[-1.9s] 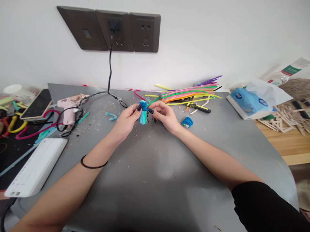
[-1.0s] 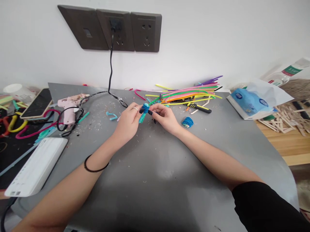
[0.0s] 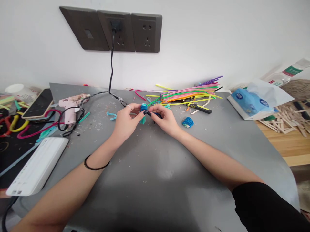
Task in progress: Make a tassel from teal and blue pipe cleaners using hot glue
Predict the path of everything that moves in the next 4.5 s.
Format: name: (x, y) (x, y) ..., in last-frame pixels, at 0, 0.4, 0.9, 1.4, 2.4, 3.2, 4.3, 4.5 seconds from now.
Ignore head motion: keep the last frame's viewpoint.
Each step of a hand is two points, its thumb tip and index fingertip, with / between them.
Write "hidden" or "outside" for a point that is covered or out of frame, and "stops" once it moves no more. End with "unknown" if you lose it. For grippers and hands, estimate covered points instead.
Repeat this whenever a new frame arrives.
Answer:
left hand: (148, 111)/(145, 108) (149, 109)/(146, 107) (149, 109)/(147, 107) (146, 107)/(142, 102) (145, 107)/(142, 103) (142, 105)/(139, 100) (144, 107)/(144, 101) (145, 106)/(144, 101)
right hand: (146, 113)/(147, 113) (149, 112)/(149, 111) (149, 113)/(150, 110) (146, 112)/(147, 109) (149, 113)/(145, 110) (150, 112)/(144, 111) stops

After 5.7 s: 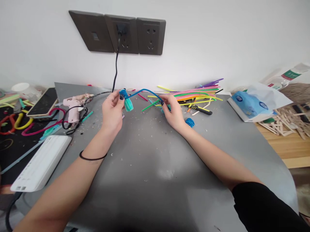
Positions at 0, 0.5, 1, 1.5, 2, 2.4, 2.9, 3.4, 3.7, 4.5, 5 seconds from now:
teal pipe cleaner tassel with blue wrap: (126, 101) (135, 104) (148, 110) (148, 110) (148, 108) (150, 108) (149, 106) stops
long blue pipe cleaner: (151, 93) (155, 98) (171, 101) (172, 99) (175, 105) (190, 102) (197, 114) (191, 126) (187, 127) (181, 128) (184, 128)
left hand: (125, 94)/(123, 91) (135, 98)/(132, 92) (148, 109)/(147, 101) (149, 112)/(148, 106) (150, 111)/(145, 106) (152, 112)/(144, 109) (152, 112)/(141, 109) (150, 110)/(140, 109) (149, 109)/(139, 109) (150, 109)/(146, 105) (149, 107)/(145, 106)
right hand: (160, 102)/(157, 98) (156, 109)/(151, 106) (153, 109)/(152, 108) (153, 108)/(156, 112) (155, 110)/(152, 114) (156, 110)/(152, 115) (155, 112)/(153, 115) (155, 113)/(152, 118) (155, 113)/(151, 118) (153, 115)/(151, 120) (153, 115)/(150, 120)

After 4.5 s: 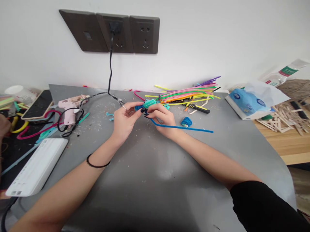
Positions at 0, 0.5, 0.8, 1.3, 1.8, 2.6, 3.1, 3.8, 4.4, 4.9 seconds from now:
long blue pipe cleaner: (178, 128) (181, 127) (181, 124) (182, 124) (183, 122) (183, 120) (184, 121) (184, 124) (184, 122) (184, 120)

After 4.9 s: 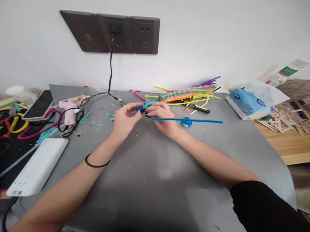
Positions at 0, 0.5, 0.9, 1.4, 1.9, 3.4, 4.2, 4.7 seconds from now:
teal pipe cleaner tassel with blue wrap: (145, 107) (145, 107) (145, 110) (147, 114) (147, 115) (149, 108) (146, 113) (147, 114)
long blue pipe cleaner: (184, 120) (178, 126) (180, 111) (177, 104) (170, 100) (186, 105) (183, 121) (166, 95)
left hand: (144, 112)/(143, 105) (142, 112)/(141, 105) (143, 114)/(146, 107) (146, 118)/(148, 104) (145, 119)/(151, 105) (147, 107)/(149, 116) (149, 111)/(145, 117) (152, 112)/(147, 115)
right hand: (148, 116)/(145, 118) (147, 118)/(143, 120) (150, 113)/(147, 115) (150, 108)/(151, 113) (148, 112)/(152, 110) (153, 109)/(151, 110) (148, 117)/(143, 118) (150, 110)/(152, 111)

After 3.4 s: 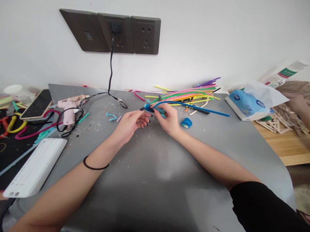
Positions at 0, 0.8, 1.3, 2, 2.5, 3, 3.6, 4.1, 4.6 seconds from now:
long blue pipe cleaner: (186, 105) (183, 122) (167, 95) (155, 93) (151, 95) (150, 91) (149, 94) (154, 89) (152, 86)
left hand: (148, 108)/(149, 116) (150, 111)/(145, 117) (153, 112)/(147, 116) (146, 115)/(147, 116) (142, 115)/(149, 113) (141, 112)/(147, 111) (140, 112)/(146, 106) (144, 105)/(143, 107) (149, 112)/(144, 112)
right hand: (153, 109)/(151, 110) (148, 117)/(143, 118) (150, 111)/(152, 111) (149, 111)/(152, 110) (149, 110)/(152, 108) (150, 110)/(147, 111) (151, 111)/(148, 112) (148, 111)/(148, 108) (145, 114)/(145, 112)

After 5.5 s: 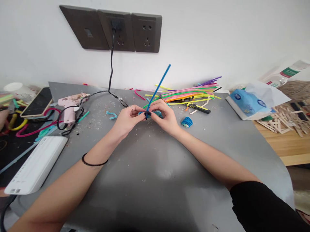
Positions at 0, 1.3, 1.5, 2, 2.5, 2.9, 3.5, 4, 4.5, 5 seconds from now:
long blue pipe cleaner: (157, 88) (156, 92) (156, 91) (162, 91) (164, 89) (162, 88) (159, 90) (155, 94) (156, 92) (156, 89)
left hand: (154, 116)/(145, 112) (151, 116)/(147, 112) (149, 117)/(145, 108) (147, 116)/(146, 108) (147, 115)/(147, 108) (147, 115)/(146, 108) (145, 115)/(148, 107) (144, 114)/(148, 106) (143, 114)/(149, 107) (147, 115)/(147, 108)
right hand: (148, 112)/(149, 113) (150, 110)/(152, 110) (150, 109)/(152, 110) (150, 108)/(154, 109) (150, 108)/(154, 108) (150, 109)/(153, 109) (149, 110)/(154, 108) (153, 109)/(150, 106) (152, 109)/(152, 108) (148, 111)/(151, 109)

